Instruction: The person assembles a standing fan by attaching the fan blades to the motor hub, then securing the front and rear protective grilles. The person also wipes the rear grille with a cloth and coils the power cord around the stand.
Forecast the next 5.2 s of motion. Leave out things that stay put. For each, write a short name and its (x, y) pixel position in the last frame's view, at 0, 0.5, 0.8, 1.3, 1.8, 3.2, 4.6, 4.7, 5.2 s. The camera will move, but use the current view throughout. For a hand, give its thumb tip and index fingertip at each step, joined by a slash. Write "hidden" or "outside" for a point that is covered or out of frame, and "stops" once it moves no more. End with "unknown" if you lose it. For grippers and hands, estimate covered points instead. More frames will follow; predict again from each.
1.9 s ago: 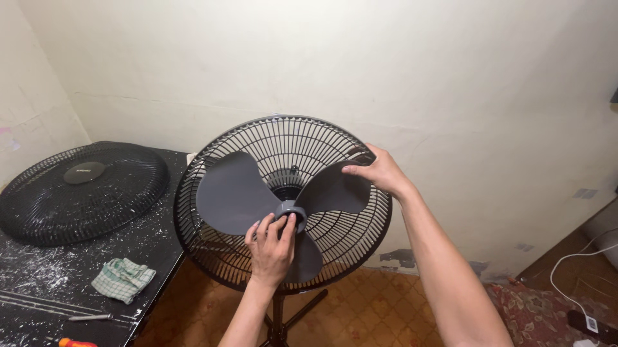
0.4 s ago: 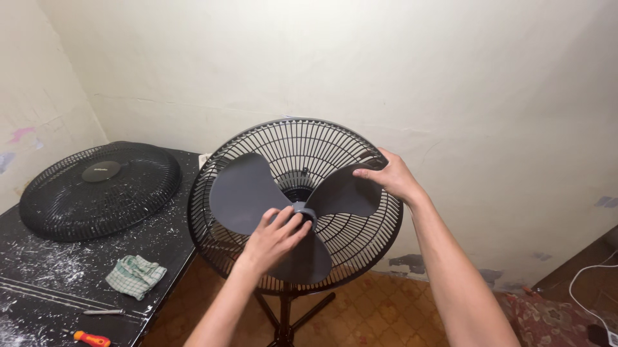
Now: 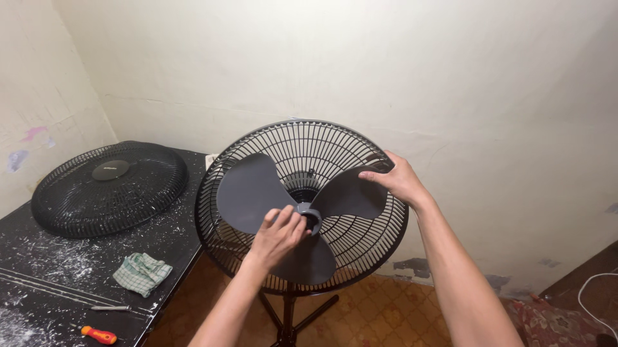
left hand: (307, 229)/(300, 216) (304, 233)/(313, 218) (313, 228)/(302, 218) (302, 234)/(309, 218) (313, 229)/(301, 219) (312, 231)/(298, 218) (295, 236)/(306, 220) (296, 233)/(307, 220) (307, 231)/(301, 216)

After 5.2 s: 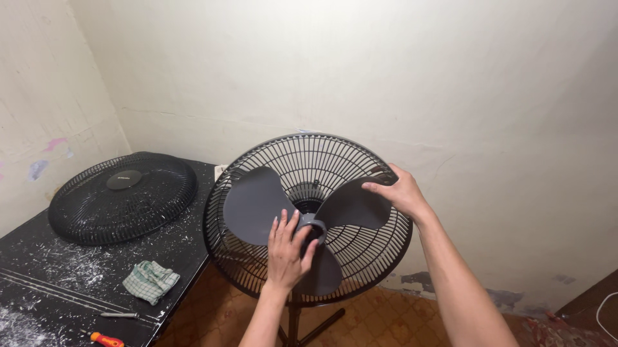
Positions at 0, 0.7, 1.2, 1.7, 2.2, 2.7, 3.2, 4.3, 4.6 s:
left hand: (314, 241)/(307, 226) (311, 242)/(313, 225) (318, 235)/(307, 227) (318, 237)/(310, 227) (318, 239)/(304, 233) (314, 250)/(315, 241) (318, 232)/(310, 224) (308, 246)/(318, 226) (309, 247)/(319, 225)

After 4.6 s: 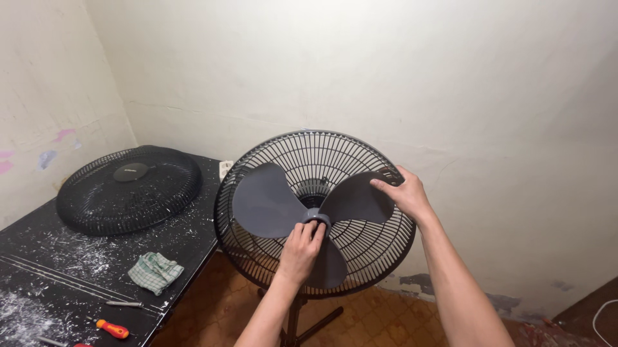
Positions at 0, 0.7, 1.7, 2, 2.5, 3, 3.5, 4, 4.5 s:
black front fan grille with logo disc: (129, 189) (129, 189) (129, 189) (129, 188) (123, 185) (124, 180) (125, 189) (95, 242) outside
black blade locking nut: (317, 227) (298, 230) hidden hidden hidden hidden hidden hidden hidden
left hand: (311, 242)/(321, 221) (186, 283)/(178, 284) (58, 236)/(54, 246) (67, 224)/(65, 236) (69, 225)/(78, 234) (52, 220)/(62, 231) (39, 225)/(66, 232) outside outside
right hand: (373, 183)/(379, 176) (345, 204)/(361, 191) (163, 217)/(178, 209) (180, 203)/(192, 207) (180, 190)/(184, 195) (189, 185)/(195, 192) (188, 197)/(174, 195) (179, 222)/(165, 225) (106, 232)/(83, 252)

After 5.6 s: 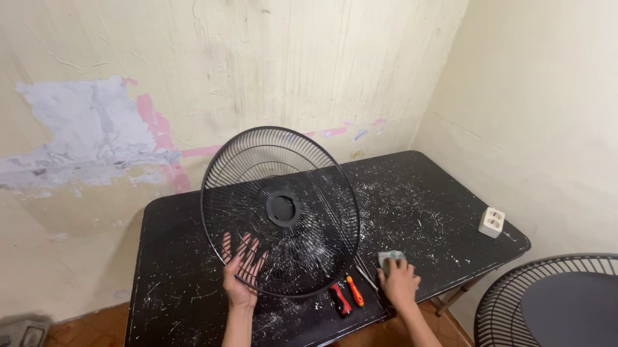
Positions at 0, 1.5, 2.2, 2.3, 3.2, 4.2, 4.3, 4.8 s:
black front fan grille with logo disc: (281, 211) (311, 238) (343, 265) (344, 265) (276, 236) (360, 202) (378, 205) (495, 244)
green checkered cloth: (391, 260) (303, 321) (352, 205) (326, 213) (397, 225) (382, 245) stops
left hand: (238, 257)/(230, 235) (231, 262)/(240, 236) (257, 277)/(268, 251) (256, 277)/(269, 252) (195, 266)/(206, 239) (330, 243)/(314, 214) (360, 254)/(347, 217) (367, 239)/(354, 220)
right hand: (381, 271)/(390, 261) (316, 332)/(303, 323) (351, 222)/(345, 206) (332, 233)/(316, 220) (406, 231)/(401, 222) (387, 291)/(394, 287) (427, 294)/(430, 289) outside

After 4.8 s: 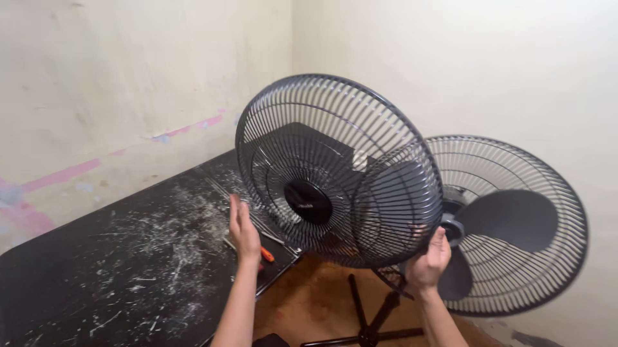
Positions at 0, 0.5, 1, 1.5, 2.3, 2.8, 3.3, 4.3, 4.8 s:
black front fan grille with logo disc: (336, 173) (423, 228) (452, 251) (447, 245) (450, 261) (446, 228) (451, 235) (452, 234) (445, 230)
left hand: (241, 203)/(231, 193) (330, 227)/(306, 204) (374, 230)/(346, 199) (332, 244)/(333, 236) (342, 266)/(354, 255) (356, 278)/(355, 277) (391, 284)/(374, 305) (392, 279)/(369, 299) (390, 279)/(367, 299)
right hand: (442, 232)/(419, 227) (550, 306)/(523, 286) (566, 316)/(573, 302) (570, 320)/(559, 304) (559, 218)/(559, 202) (505, 186)/(528, 159) (510, 185)/(528, 159) (514, 177)/(525, 147) (477, 164)/(512, 137)

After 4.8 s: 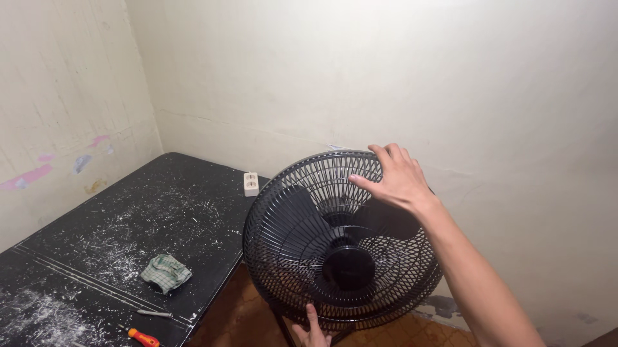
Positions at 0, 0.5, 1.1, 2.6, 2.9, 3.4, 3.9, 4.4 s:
black front fan grille with logo disc: (344, 242) (345, 242) (343, 240) (343, 242) (339, 244) (332, 242) (325, 240) (334, 239)
left hand: (307, 303)/(292, 330) (306, 303)/(291, 330) (301, 303)/(291, 325) (299, 301)/(286, 324) (302, 312)/(293, 319) (301, 312)/(293, 317) (296, 311)/(283, 330) (302, 308)/(286, 329)
right hand: (351, 179)/(374, 146) (352, 178)/(373, 152) (350, 175)/(369, 151) (447, 236)/(444, 217) (444, 248)/(448, 227) (448, 279)/(442, 265) (436, 265)/(431, 255) (448, 227)/(442, 213)

